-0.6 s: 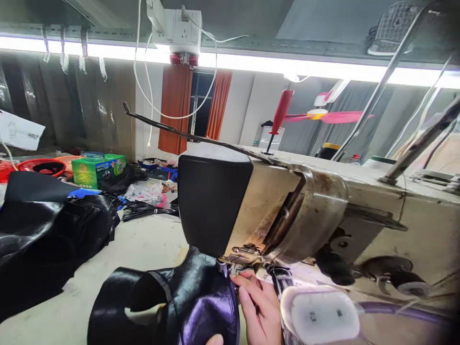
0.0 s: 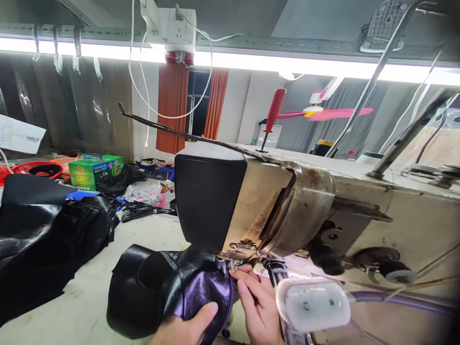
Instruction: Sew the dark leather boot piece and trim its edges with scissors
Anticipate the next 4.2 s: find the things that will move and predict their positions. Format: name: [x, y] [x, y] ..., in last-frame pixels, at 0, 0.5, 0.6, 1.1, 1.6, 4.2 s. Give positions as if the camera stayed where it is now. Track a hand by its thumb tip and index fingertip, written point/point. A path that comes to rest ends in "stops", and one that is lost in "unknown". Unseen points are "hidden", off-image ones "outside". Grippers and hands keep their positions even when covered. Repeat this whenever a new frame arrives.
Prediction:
dark leather boot piece: [174, 287] [182, 276] [179, 275] [172, 282] [178, 277] [157, 289]
right hand: [240, 284]/[230, 273] [241, 282]/[229, 275] [241, 281]/[228, 275] [240, 290]/[232, 278] [238, 293]/[231, 279] [238, 285]/[229, 275]

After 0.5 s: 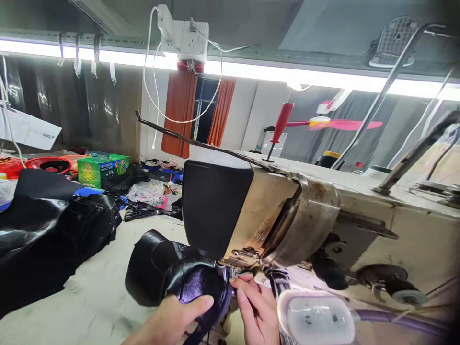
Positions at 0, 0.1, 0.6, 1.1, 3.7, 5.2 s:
dark leather boot piece: [181, 278] [179, 277] [172, 284] [178, 279] [156, 290] [114, 324]
right hand: [241, 289]/[228, 281] [240, 288]/[228, 281] [239, 297]/[231, 284] [238, 300]/[230, 285] [237, 292]/[229, 281] outside

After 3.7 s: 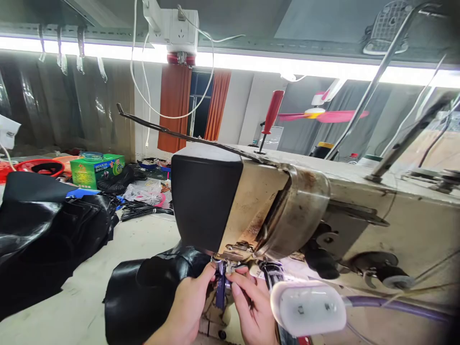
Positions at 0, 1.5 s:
dark leather boot piece: [155, 287] [114, 323]
left hand: [214, 258]/[219, 278] [103, 271]/[110, 265]
right hand: [235, 285]/[227, 275] outside

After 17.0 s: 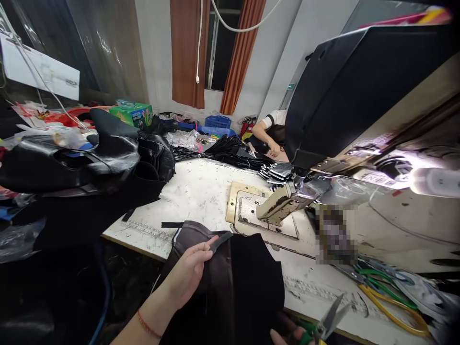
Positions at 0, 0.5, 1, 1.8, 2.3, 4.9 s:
dark leather boot piece: [226, 286] [228, 291] [231, 270] [231, 260] [230, 254] [217, 236]
scissors with yellow and green handles: hidden hidden [305, 268] [278, 246] [270, 268] [259, 254]
left hand: [215, 251]/[208, 261] [216, 257]/[211, 264] [190, 281]/[197, 233] [215, 249]/[226, 257] [213, 253]/[221, 259] [189, 223]/[188, 219]

